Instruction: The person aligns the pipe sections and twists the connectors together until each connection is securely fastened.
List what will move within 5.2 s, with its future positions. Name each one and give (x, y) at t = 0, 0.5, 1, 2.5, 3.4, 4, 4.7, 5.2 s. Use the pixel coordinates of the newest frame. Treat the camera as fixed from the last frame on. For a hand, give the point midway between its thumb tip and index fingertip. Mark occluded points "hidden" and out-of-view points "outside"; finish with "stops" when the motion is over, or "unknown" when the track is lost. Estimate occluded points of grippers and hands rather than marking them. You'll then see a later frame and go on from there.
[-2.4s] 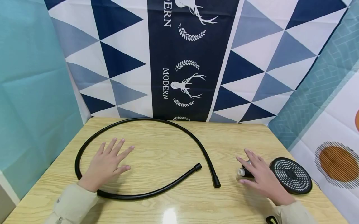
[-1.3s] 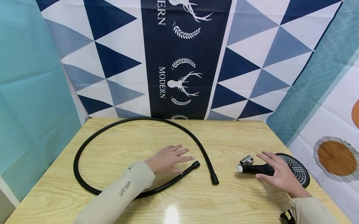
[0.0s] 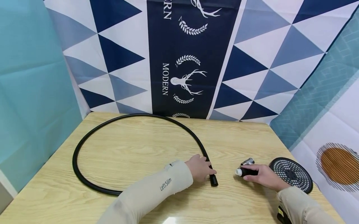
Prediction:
black flexible shower hose: (95, 128) (97, 128) (97, 128) (97, 129) (97, 128) (93, 129) (89, 129) (86, 131)
black handheld shower head: (280, 174) (279, 174) (278, 174) (280, 177) (289, 176) (282, 175) (282, 168) (288, 164)
left hand: (217, 177) (218, 180) (217, 185) (223, 187) (226, 167) (220, 155) (217, 148) (220, 145)
right hand: (247, 172) (245, 172) (244, 171) (244, 164) (248, 159) (245, 153) (239, 148) (240, 147)

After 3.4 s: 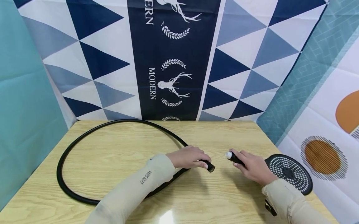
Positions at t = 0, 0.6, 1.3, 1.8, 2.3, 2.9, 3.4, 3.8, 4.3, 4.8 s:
black flexible shower hose: (82, 136) (78, 137) (74, 137) (70, 139) (67, 140) (61, 143) (59, 144) (58, 145) (55, 148) (52, 150)
black handheld shower head: (275, 170) (267, 169) (265, 162) (270, 158) (271, 156) (275, 159) (277, 155) (279, 154) (278, 155) (275, 157)
left hand: (215, 166) (208, 155) (205, 147) (208, 144) (209, 145) (211, 148) (213, 147) (215, 148) (213, 147) (212, 146)
right hand: (236, 157) (232, 151) (225, 146) (225, 145) (224, 148) stops

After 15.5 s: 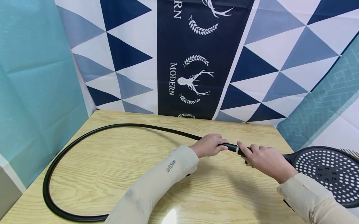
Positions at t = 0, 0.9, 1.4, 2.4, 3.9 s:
black handheld shower head: (306, 170) (309, 170) (309, 173) (313, 170) (314, 171)

